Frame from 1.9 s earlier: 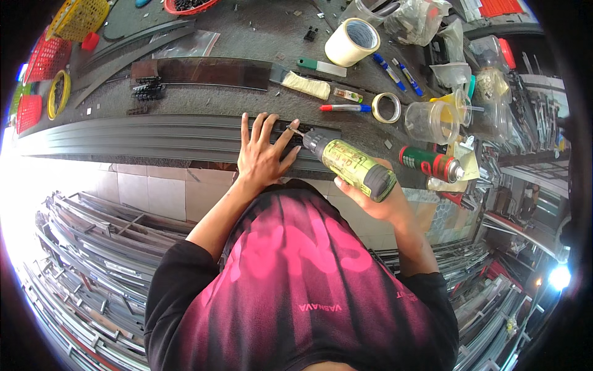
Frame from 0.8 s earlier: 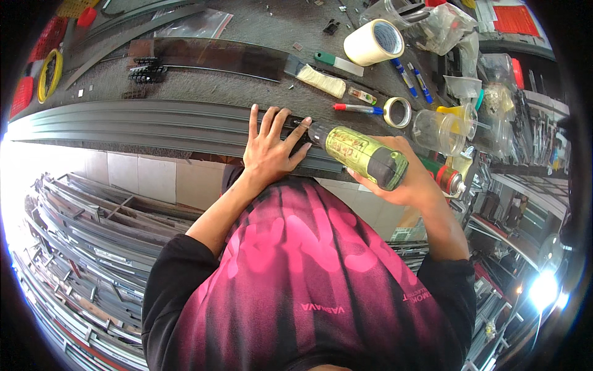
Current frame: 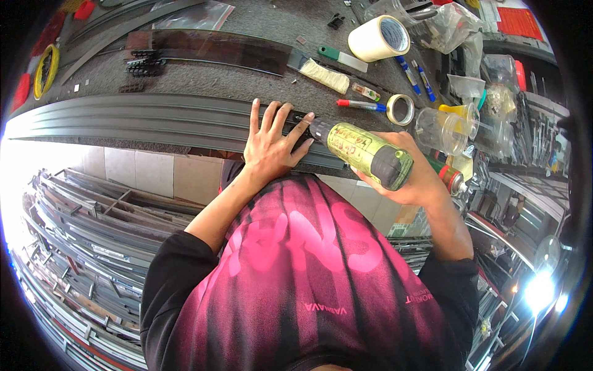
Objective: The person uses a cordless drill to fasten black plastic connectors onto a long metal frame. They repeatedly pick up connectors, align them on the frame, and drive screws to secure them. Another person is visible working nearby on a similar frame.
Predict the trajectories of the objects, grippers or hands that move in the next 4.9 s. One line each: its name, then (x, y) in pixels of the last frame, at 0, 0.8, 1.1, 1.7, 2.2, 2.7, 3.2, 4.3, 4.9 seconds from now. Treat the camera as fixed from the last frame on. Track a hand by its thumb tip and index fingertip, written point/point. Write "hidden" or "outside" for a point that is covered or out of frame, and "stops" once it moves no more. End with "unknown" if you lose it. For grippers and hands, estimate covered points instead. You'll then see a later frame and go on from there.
yellow-green cordless drill: (361, 151) (346, 149) (348, 139) (414, 190) (378, 199) (368, 194) (369, 191) (362, 168) (328, 178)
small silver screw: hidden hidden hidden (293, 80) (306, 84) (298, 120) (291, 142) (292, 115) hidden
left hand: (308, 141)/(312, 115) (309, 143)/(312, 118) (310, 143)/(306, 124) (297, 111)/(294, 89) (304, 88)/(302, 82) (285, 117)/(290, 110) (286, 141)/(287, 138) (285, 111)/(300, 107) (235, 104)/(246, 98)
right hand: (360, 177)/(361, 146) (369, 173)/(360, 146) (371, 165)/(351, 113) (388, 194)/(393, 178) (361, 198)/(363, 192) (347, 200)/(350, 193) (353, 203)/(348, 197) (343, 183)/(339, 176) (312, 194)/(319, 164)

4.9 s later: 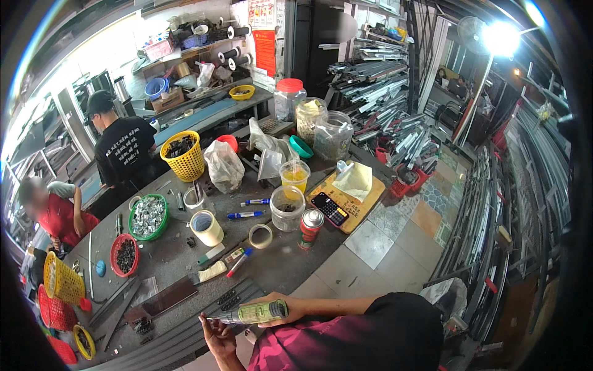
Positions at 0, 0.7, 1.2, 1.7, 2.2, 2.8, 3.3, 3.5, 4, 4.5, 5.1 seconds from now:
yellow-green cordless drill: (258, 313) (267, 293) (242, 289) (239, 285) (246, 288) (250, 301) (251, 306) (251, 306) (263, 290) (254, 294) (227, 305)
small silver screw: hidden hidden hidden hidden (217, 308) (205, 313) (207, 308) (212, 307) (232, 308) hidden hidden
left hand: (197, 319)/(200, 313) (226, 319)/(213, 313) (260, 313)/(232, 298) (240, 315)/(222, 306) (220, 309)/(216, 308) (204, 317)/(203, 311) (206, 313)/(210, 308) (209, 310)/(214, 306) (228, 312)/(233, 307) (231, 317)/(239, 304) (257, 323)/(236, 310)
right hand: (261, 327)/(244, 312) (276, 310)/(256, 290) (260, 298)/(238, 283) (256, 296)/(236, 281) (261, 300)/(238, 283) (260, 313)/(235, 293) (259, 319)/(240, 294) (261, 316)/(238, 294) (277, 301)/(246, 286) (269, 304)/(244, 289) (249, 313)/(220, 301)

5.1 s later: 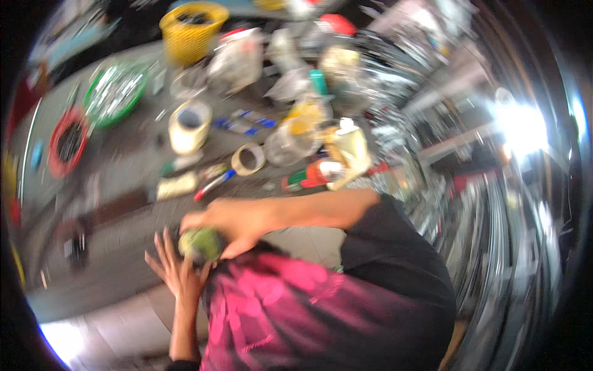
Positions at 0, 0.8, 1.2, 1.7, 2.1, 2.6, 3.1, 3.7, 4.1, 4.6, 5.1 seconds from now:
yellow-green cordless drill: (201, 245) (174, 251) (183, 255) (216, 206) (288, 209) (257, 212) (255, 213) (253, 223) (253, 223) hidden hidden
left hand: (211, 261)/(189, 240) (202, 256)/(180, 238) (206, 259)/(187, 240) (213, 256)/(192, 233) (210, 255)/(182, 234) (213, 305)/(210, 307) (234, 325)/(234, 329) (158, 343)/(159, 340) (164, 348)/(167, 348) (84, 353)/(86, 350) unknown
right hand: (224, 257)/(188, 234) (199, 255)/(176, 236) (207, 254)/(181, 239) (234, 232)/(191, 198) (289, 231)/(275, 197) (279, 207)/(247, 186) (271, 205)/(245, 185) (78, 231)/(71, 216) (85, 221)/(82, 210) unknown

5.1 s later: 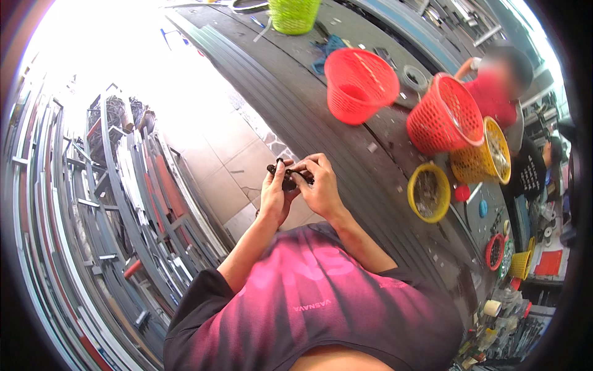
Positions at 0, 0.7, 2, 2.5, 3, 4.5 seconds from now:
black plastic connector: (285, 177) (235, 93) (220, 33) (210, 33) stops
black plastic connector: (289, 179) (240, 94) (221, 34) (218, 35) (220, 35) (219, 42)
black plastic connector: (296, 178) (245, 83) (261, 56) stops
black plastic connector: (298, 176) (248, 82) (269, 52) stops
left hand: (278, 164)/(288, 162) (236, 85)/(239, 90) (209, 37)/(208, 33) stops
right hand: (296, 173)/(298, 167) (238, 88)/(243, 87) (217, 32)/(221, 32) (214, 36)/(217, 32) (216, 36)/(220, 33) (219, 45)/(220, 41)

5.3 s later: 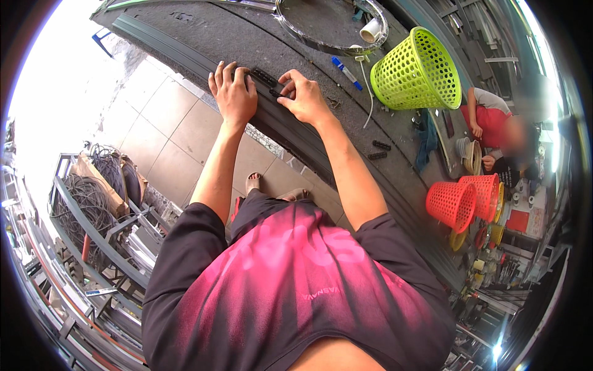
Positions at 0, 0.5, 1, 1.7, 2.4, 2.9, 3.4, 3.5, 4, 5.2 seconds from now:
black plastic connector: (263, 77) (263, 77) (263, 77) (276, 85) (285, 92) stops
black plastic connector: (377, 156) (377, 156) (377, 156) (377, 156) (377, 156) (377, 156) (376, 156) (375, 156) (383, 156) (396, 193)
left hand: (248, 77)/(246, 70) (248, 76)/(246, 68) (247, 77)/(245, 68) (246, 77)/(244, 69) (245, 78)/(244, 69) (243, 77)/(240, 67) (253, 89)/(243, 73) (272, 111)/(263, 90) (317, 150)/(298, 116) (318, 152)/(285, 95)
right hand: (279, 98)/(282, 86) (278, 102)/(281, 97) (277, 103)/(281, 100) (289, 96)/(281, 87) (292, 101)/(288, 93) (290, 100)/(289, 89) (375, 158)/(376, 149) (376, 161)/(376, 150) (377, 159)/(382, 151) (385, 192)/(390, 186)

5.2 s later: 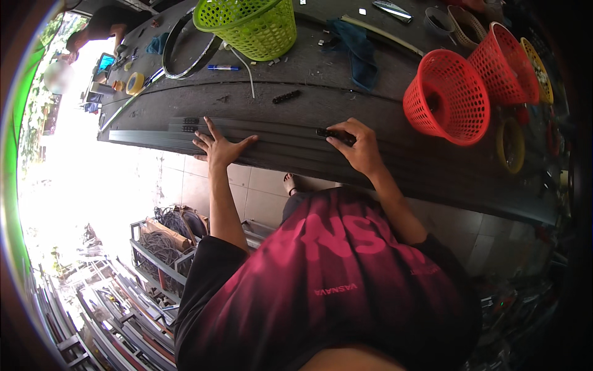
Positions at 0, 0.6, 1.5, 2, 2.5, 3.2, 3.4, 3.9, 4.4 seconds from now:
black plastic connector: (335, 135) (337, 135) (344, 139) (377, 147) (357, 149) stops
left hand: (256, 139)/(203, 118) (254, 140)/(207, 114) (280, 136)/(254, 123) (330, 143)/(276, 113) (324, 144)/(265, 116) (327, 145)/(267, 117) stops
right hand: (330, 141)/(331, 131) (327, 140)/(328, 132) (339, 138)/(342, 130) (363, 148)/(367, 141) (346, 150)/(349, 143) (349, 150)/(350, 144) stops

